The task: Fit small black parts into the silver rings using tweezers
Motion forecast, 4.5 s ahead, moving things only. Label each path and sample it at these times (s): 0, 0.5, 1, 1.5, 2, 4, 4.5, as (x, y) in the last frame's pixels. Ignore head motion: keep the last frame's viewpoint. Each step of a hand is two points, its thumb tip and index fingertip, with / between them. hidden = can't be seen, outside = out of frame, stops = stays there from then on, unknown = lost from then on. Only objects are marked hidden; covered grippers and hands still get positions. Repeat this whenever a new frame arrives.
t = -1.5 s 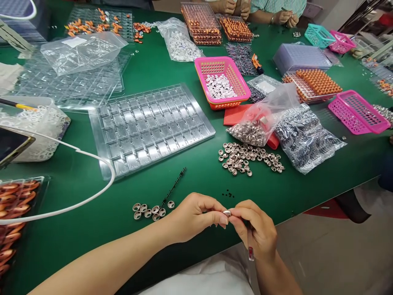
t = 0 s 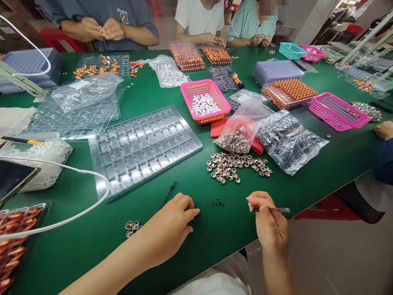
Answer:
metal tweezers: (271, 210) (273, 206) (265, 202) (255, 207) (252, 198) (262, 193) (262, 193)
silver ring: (202, 225) (191, 228) (180, 230) (180, 230) hidden hidden hidden
silver ring: hidden hidden (223, 183) (205, 200) (205, 200) hidden hidden
left hand: (189, 222)/(202, 215) (222, 181)/(225, 181) (221, 183)/(223, 184) (207, 201)/(209, 198) (203, 200)/(210, 199) unknown
right hand: (263, 208)/(249, 203) (270, 203)/(254, 196) (254, 200)/(248, 196) (238, 207)/(236, 201) (245, 196)/(238, 196) (302, 151)/(302, 149) (313, 138)/(315, 135)

